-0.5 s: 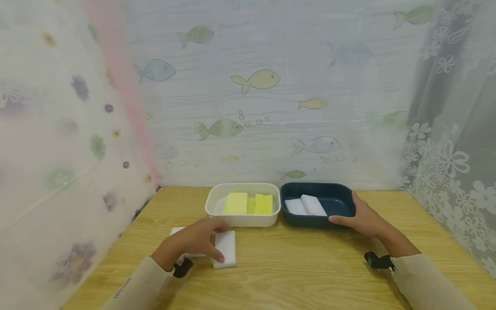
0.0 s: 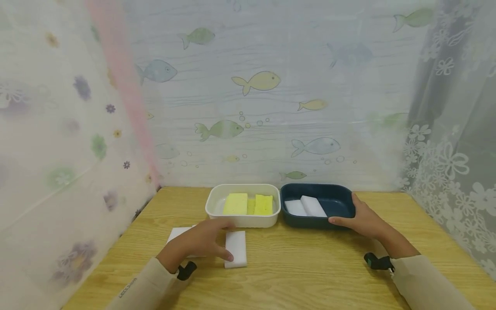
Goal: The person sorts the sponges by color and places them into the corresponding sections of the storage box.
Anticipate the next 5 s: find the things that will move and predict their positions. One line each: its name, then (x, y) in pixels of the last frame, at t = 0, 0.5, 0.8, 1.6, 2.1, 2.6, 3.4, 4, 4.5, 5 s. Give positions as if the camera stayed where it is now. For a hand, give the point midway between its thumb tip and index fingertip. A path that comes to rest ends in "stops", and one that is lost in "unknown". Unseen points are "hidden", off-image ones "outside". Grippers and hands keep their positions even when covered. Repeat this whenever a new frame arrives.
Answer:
white sponge: (236, 249) (236, 248) (240, 247) (257, 240) (265, 229) (273, 220) (284, 201) (292, 195) (297, 195) (300, 197)
left hand: (232, 243) (230, 250) (233, 248) (250, 239) (255, 229) (264, 222) (276, 202) (285, 198) (290, 202) (294, 204)

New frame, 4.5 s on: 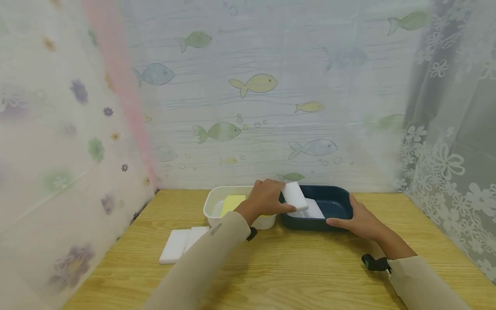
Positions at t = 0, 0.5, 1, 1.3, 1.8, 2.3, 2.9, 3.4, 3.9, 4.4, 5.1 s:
left hand: (288, 203) (291, 205) (291, 207) (291, 208) (290, 209) (291, 210) (291, 209) (289, 203) (275, 203) (247, 207) (198, 221)

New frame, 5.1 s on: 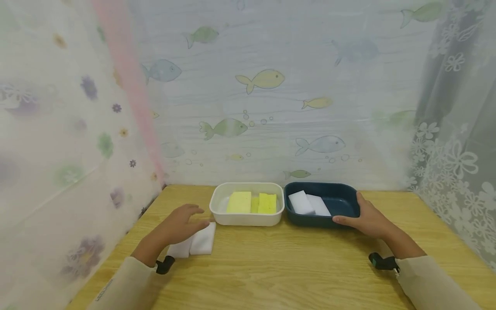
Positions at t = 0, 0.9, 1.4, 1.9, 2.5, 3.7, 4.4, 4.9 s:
white sponge: (180, 247) (196, 251) (200, 254) (204, 248) (212, 245) (216, 240) (235, 234) (253, 217)
white sponge: (203, 239) (224, 242) (238, 244) (252, 244) stops
left hand: (205, 217) (218, 236) (230, 240) (216, 242) (212, 244) (210, 247) (228, 241) (248, 221)

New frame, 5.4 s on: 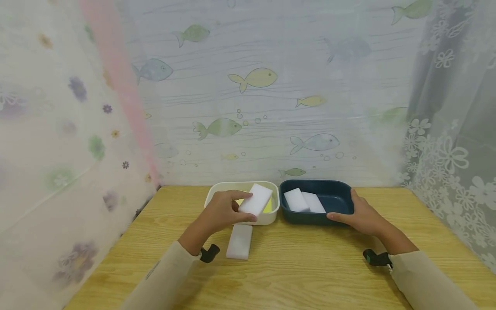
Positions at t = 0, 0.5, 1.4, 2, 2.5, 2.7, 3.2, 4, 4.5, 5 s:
white sponge: (255, 201) (266, 193) (286, 192) (296, 201) (300, 198) (302, 198) (297, 193) stops
left hand: (252, 207) (260, 199) (280, 198) (288, 207) (291, 205) (291, 205) (288, 200) (289, 199) (289, 202) (296, 199)

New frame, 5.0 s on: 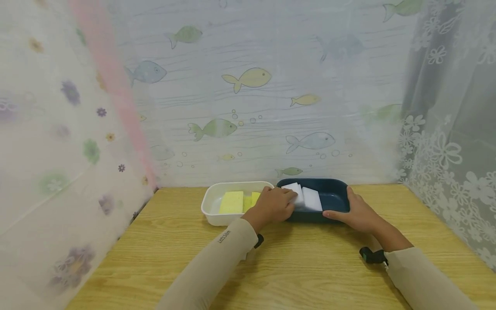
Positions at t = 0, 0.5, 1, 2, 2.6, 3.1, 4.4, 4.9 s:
left hand: (292, 198) (291, 197) (297, 203) (298, 204) (275, 201) (252, 215) (237, 247) (238, 249)

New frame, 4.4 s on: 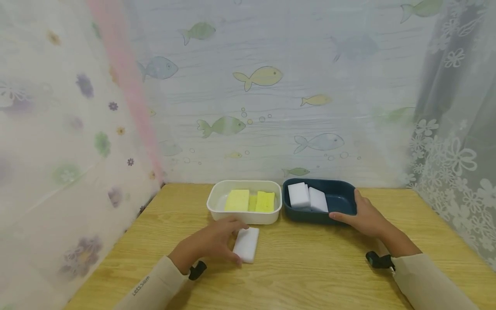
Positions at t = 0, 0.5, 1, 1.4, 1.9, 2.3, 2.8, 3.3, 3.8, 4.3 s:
white sponge: (246, 245) (248, 247) (261, 241) (271, 233) (280, 223) (290, 219) (298, 207) (303, 200) (312, 197) (321, 193)
left hand: (243, 245) (244, 247) (254, 242) (263, 237) (272, 228) (279, 222) (289, 210) (295, 204) (303, 201) (314, 199)

